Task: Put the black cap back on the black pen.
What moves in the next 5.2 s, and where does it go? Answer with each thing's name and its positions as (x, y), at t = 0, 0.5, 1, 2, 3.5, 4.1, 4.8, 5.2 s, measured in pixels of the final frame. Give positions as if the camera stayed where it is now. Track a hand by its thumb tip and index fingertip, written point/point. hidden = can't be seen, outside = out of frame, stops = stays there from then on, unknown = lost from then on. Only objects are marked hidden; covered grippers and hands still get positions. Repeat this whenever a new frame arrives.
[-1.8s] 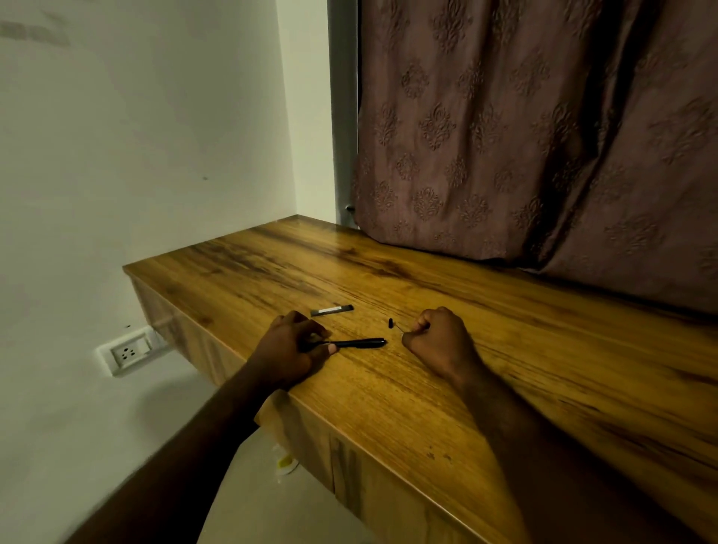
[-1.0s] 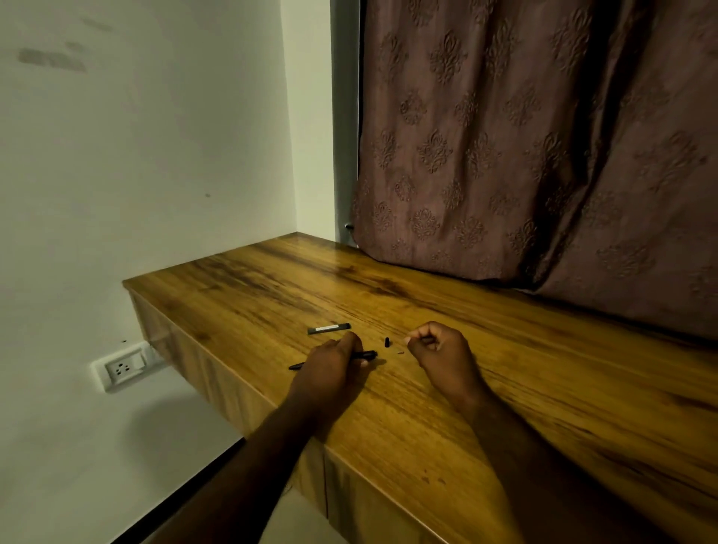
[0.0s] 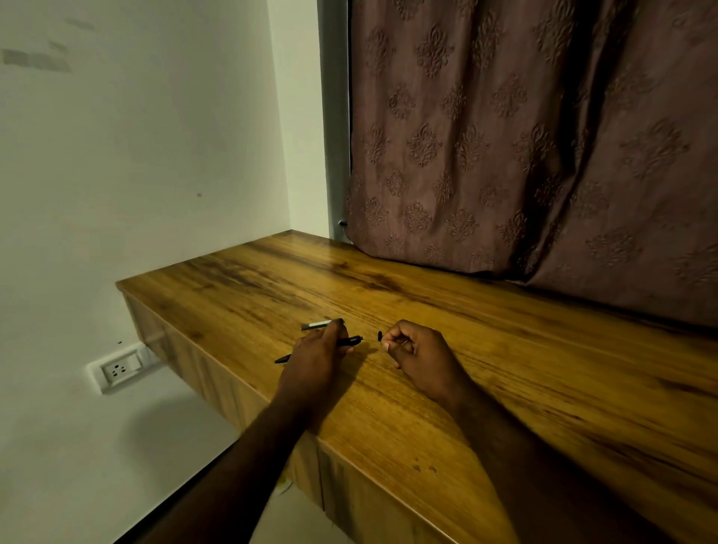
black pen: (321, 350) (321, 349) (318, 348) (330, 353) (349, 347) stops
left hand: (350, 343)/(346, 340) (351, 347)/(348, 342) (349, 344)/(348, 338) (361, 354)/(357, 347) (356, 349)/(361, 341) stops

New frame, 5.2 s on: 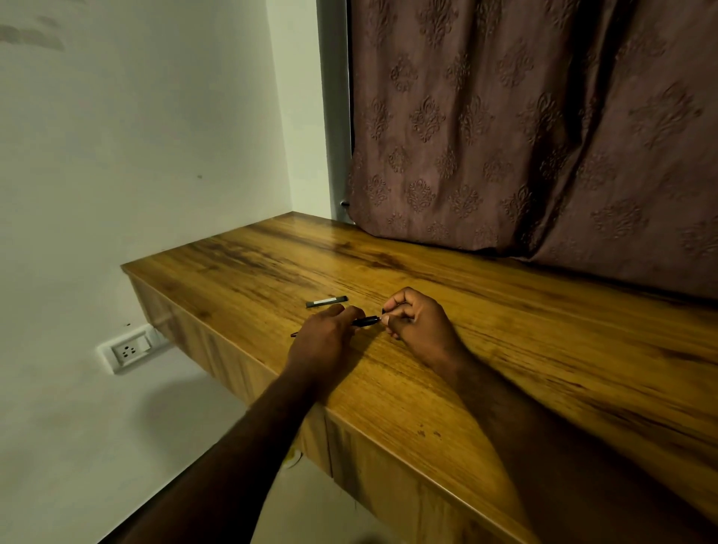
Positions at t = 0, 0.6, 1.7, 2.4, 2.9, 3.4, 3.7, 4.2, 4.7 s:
black pen: (350, 324) (341, 326) (350, 323) (350, 321) (349, 322) (337, 325) stops
right hand: (383, 318)/(384, 312) (388, 313)/(379, 308) (388, 309)/(381, 312) (390, 301)/(384, 312) (382, 309)/(379, 317) (398, 307)/(399, 305) (386, 309)/(380, 305) (387, 317)/(386, 314) (389, 317)/(386, 313)

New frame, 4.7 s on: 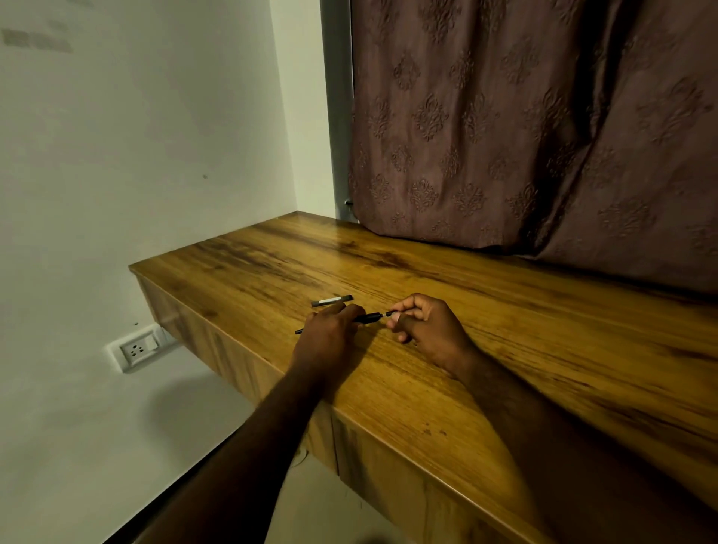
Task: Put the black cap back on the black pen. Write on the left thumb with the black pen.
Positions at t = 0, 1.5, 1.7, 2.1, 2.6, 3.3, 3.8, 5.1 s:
black pen: (341, 323) (368, 318) (366, 319) (385, 295) (400, 280) stops
small black pen cap: (390, 313) hidden hidden (421, 273) (429, 243) (425, 236) (420, 234) (428, 238)
left hand: (366, 327)/(367, 320) (369, 323)/(367, 333) (369, 327)/(366, 331) (357, 320)/(363, 317) (365, 312)/(377, 324) (344, 290)/(377, 321) stops
right hand: (394, 316)/(391, 312) (403, 298)/(399, 309) (402, 291)/(394, 305) (399, 277)/(391, 282) (436, 233)/(404, 258) (429, 228)/(406, 263) (421, 226)/(402, 260) (426, 232)/(409, 259)

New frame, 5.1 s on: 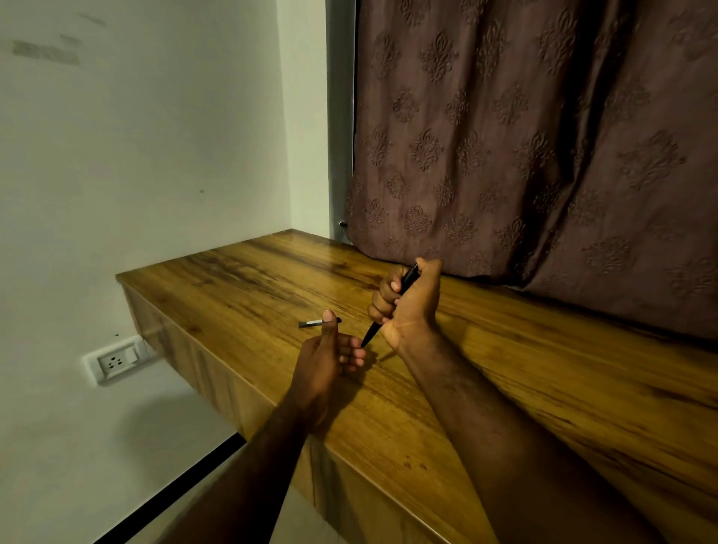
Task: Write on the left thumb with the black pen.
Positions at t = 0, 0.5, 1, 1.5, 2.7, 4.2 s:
black pen: (390, 306) (395, 305) (396, 305) (398, 304) (409, 298) (396, 299)
small black pen cap: (417, 267) (425, 268) (427, 269) (430, 269) (447, 270) (434, 269)
left hand: (328, 312)/(362, 347) (331, 313)/(363, 348) (331, 311)/(364, 346) (331, 312)/(365, 348) (333, 328)/(356, 334) (349, 355)/(355, 330)
right hand: (416, 260)/(397, 287) (423, 260)/(404, 286) (425, 261)/(406, 285) (428, 262)/(408, 285) (447, 260)/(421, 279) (434, 260)/(411, 282)

